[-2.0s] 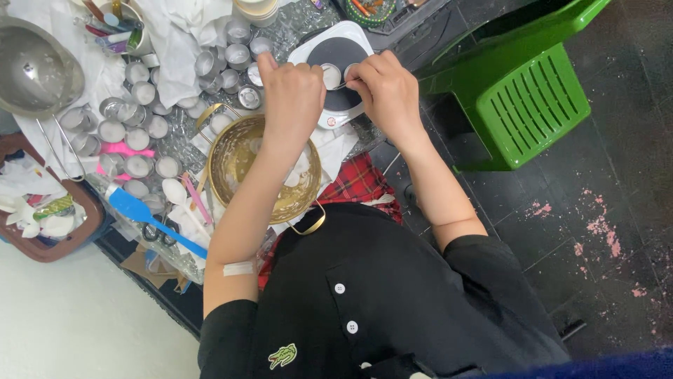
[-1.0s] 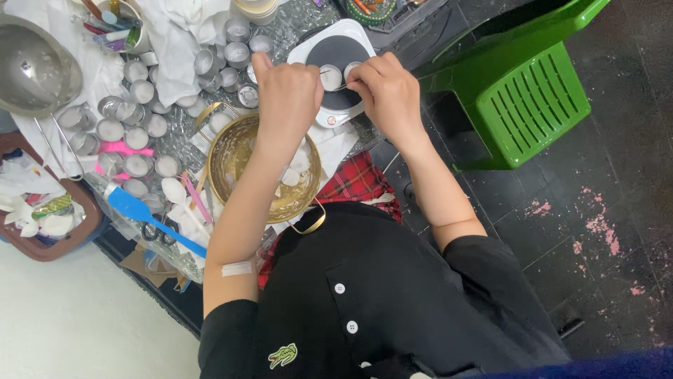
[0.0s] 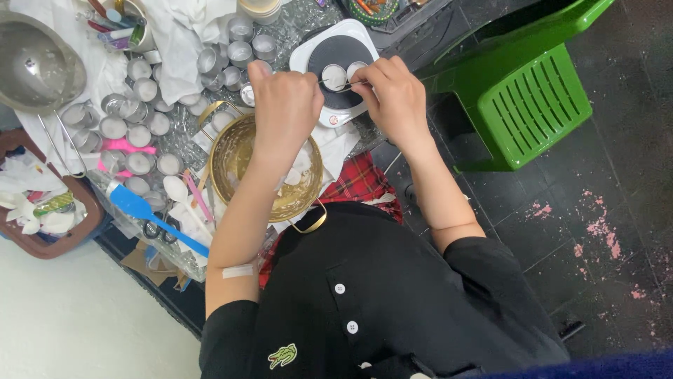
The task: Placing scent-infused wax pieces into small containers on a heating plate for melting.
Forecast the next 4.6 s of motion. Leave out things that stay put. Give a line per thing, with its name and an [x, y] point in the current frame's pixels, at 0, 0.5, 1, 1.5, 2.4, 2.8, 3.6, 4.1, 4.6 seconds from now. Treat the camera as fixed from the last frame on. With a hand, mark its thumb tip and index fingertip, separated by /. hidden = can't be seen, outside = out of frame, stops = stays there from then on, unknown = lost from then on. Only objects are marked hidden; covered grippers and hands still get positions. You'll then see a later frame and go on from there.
metal tweezers: [352, 85] [373, 78] [381, 81] [380, 79] [377, 79] [377, 79] [382, 76] [383, 78] [371, 82]
thin metal pick: [325, 81] [328, 74] [324, 78] [350, 79] [351, 77] [353, 77] [350, 72] [349, 69] [354, 79]
left hand: [317, 87]/[310, 95] [319, 81]/[313, 92] [316, 85]/[311, 97] [340, 90]/[334, 95] [341, 84]/[338, 91] [341, 84]/[338, 90] [339, 85]/[335, 91] [339, 86]/[336, 87] [345, 91]/[340, 93]
right hand: [355, 87]/[358, 81] [376, 81]/[380, 74] [385, 84]/[389, 79] [383, 82]/[388, 75] [380, 81]/[383, 75] [380, 81]/[383, 76] [385, 79]/[391, 74] [386, 82]/[393, 76] [378, 79]/[382, 74]

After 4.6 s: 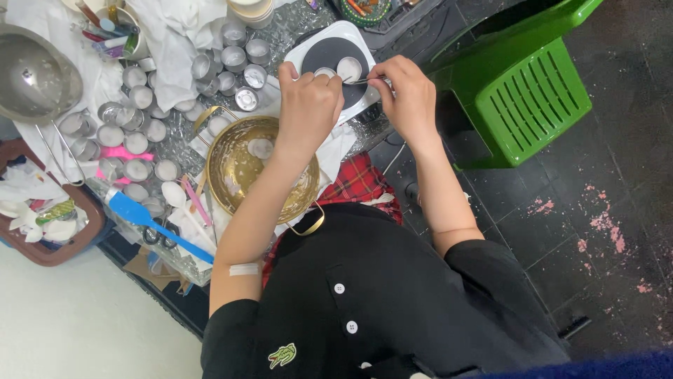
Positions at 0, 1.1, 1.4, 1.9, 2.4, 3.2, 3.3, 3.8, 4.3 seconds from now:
metal tweezers: [364, 81] [361, 82] [359, 84] [365, 83] [359, 85] [345, 91] [343, 93] [349, 95] [369, 88]
thin metal pick: [347, 79] [343, 82] [342, 84] [322, 77] [313, 88] [328, 89] [324, 93] [313, 82] [316, 90]
left hand: [338, 91]/[333, 93] [337, 90]/[332, 96] [333, 86]/[329, 92] [312, 83]/[312, 84] [303, 94]/[302, 96] [319, 95]/[314, 103] [316, 98]/[311, 104] [307, 93]/[302, 100] [310, 97]/[303, 106]
right hand: [371, 78]/[375, 74] [370, 79]/[375, 76] [369, 80]/[373, 77] [374, 85]/[379, 80] [361, 87]/[365, 79] [351, 94]/[355, 87] [351, 95]/[354, 88] [352, 98]/[355, 90] [375, 92]/[378, 83]

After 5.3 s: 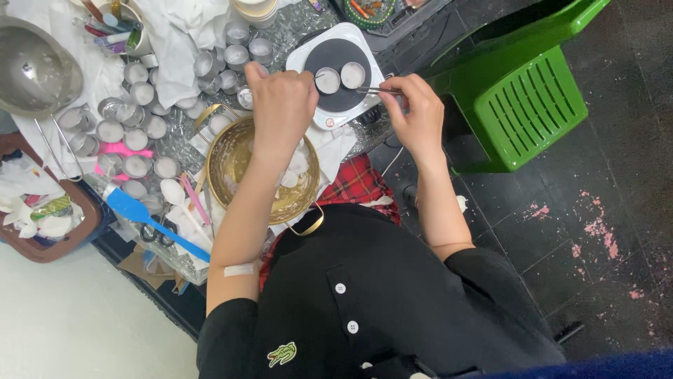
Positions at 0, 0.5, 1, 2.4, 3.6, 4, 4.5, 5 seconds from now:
thin metal pick: [320, 76] [315, 87] [325, 86] [320, 76] [323, 79] [328, 78] [350, 85] [347, 74]
left hand: [312, 85]/[306, 93] [307, 92]/[303, 101] [315, 92]/[312, 100] [312, 85]/[307, 95] [315, 90]/[312, 96] [322, 86]/[317, 92] [343, 94]/[336, 100] [338, 86]/[333, 91]

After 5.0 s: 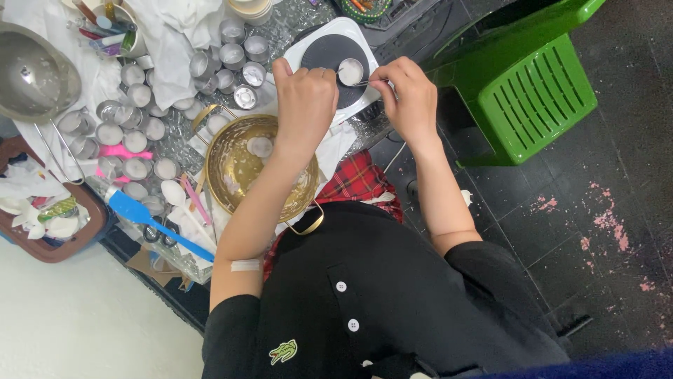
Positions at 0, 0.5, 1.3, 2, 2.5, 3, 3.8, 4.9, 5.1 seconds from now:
thin metal pick: [341, 71] [342, 67] [339, 69] [341, 70] [344, 79] [342, 74] [340, 80] [347, 87] [343, 89]
left hand: [332, 84]/[327, 88] [334, 80]/[330, 87] [331, 85]/[326, 91] [327, 83]/[327, 89] [335, 88]/[332, 94] [336, 87]/[330, 91] [328, 97]/[329, 98] [339, 93]/[331, 101] [335, 92]/[329, 100]

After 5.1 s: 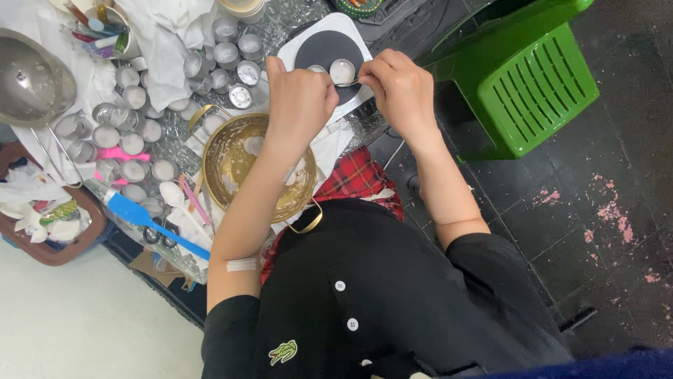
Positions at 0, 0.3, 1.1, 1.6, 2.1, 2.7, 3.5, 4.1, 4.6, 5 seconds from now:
metal tweezers: [352, 83] [351, 84] [354, 84] [356, 83] [357, 83] [354, 83] [366, 76] [354, 81] [337, 90] [336, 89]
thin metal pick: [339, 85] [330, 86] [335, 80] [339, 77] [339, 81] [340, 85] [335, 79] [300, 88] [303, 91] [311, 82]
left hand: [330, 89]/[325, 97] [330, 87]/[327, 97] [329, 84]/[325, 91] [331, 94]/[329, 100] [337, 95]/[331, 103] [337, 100]/[335, 104] [325, 84]/[320, 92] [292, 97]/[290, 99] [297, 97]/[294, 102] [305, 89]/[302, 97]
right hand: [363, 76]/[367, 75] [362, 78]/[366, 76] [363, 78]/[365, 77] [364, 79]/[366, 76] [363, 78]/[367, 77] [362, 79]/[365, 78] [369, 78]/[374, 71] [358, 85]/[358, 75] [344, 90]/[343, 84] [343, 88]/[342, 82]

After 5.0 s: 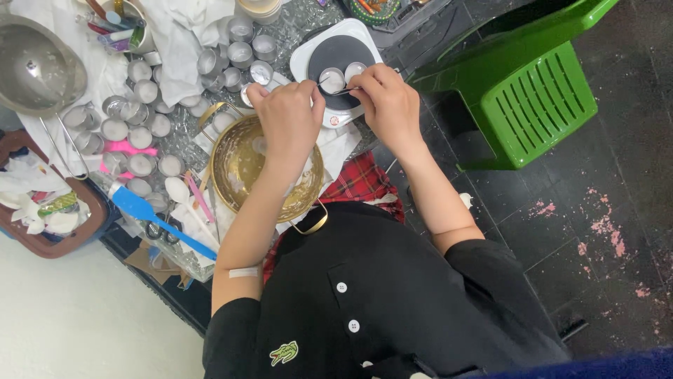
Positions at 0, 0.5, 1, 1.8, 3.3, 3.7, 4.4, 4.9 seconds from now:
aluminum tealight cup: [331, 81] [330, 80] [330, 80] [329, 80] [298, 147] stops
metal tweezers: [347, 91] [345, 90] [347, 89] [349, 89] [319, 141] [316, 141] [310, 142] [314, 147]
thin metal pick: [323, 82] [319, 94] [318, 78] [322, 84] [229, 164] [231, 161] [237, 165] [238, 167]
left hand: [316, 89]/[313, 97] [316, 97]/[311, 105] [313, 88]/[309, 94] [313, 92]/[310, 95] [226, 180]/[223, 173] [231, 178]/[226, 171] [235, 179]/[229, 171] [237, 178]/[231, 171]
right hand: [354, 91]/[354, 85] [355, 90]/[355, 84] [356, 89]/[356, 84] [356, 89]/[357, 83] [326, 139]/[329, 146] [324, 139]/[327, 147] [317, 139]/[318, 148] [321, 143]/[319, 153]

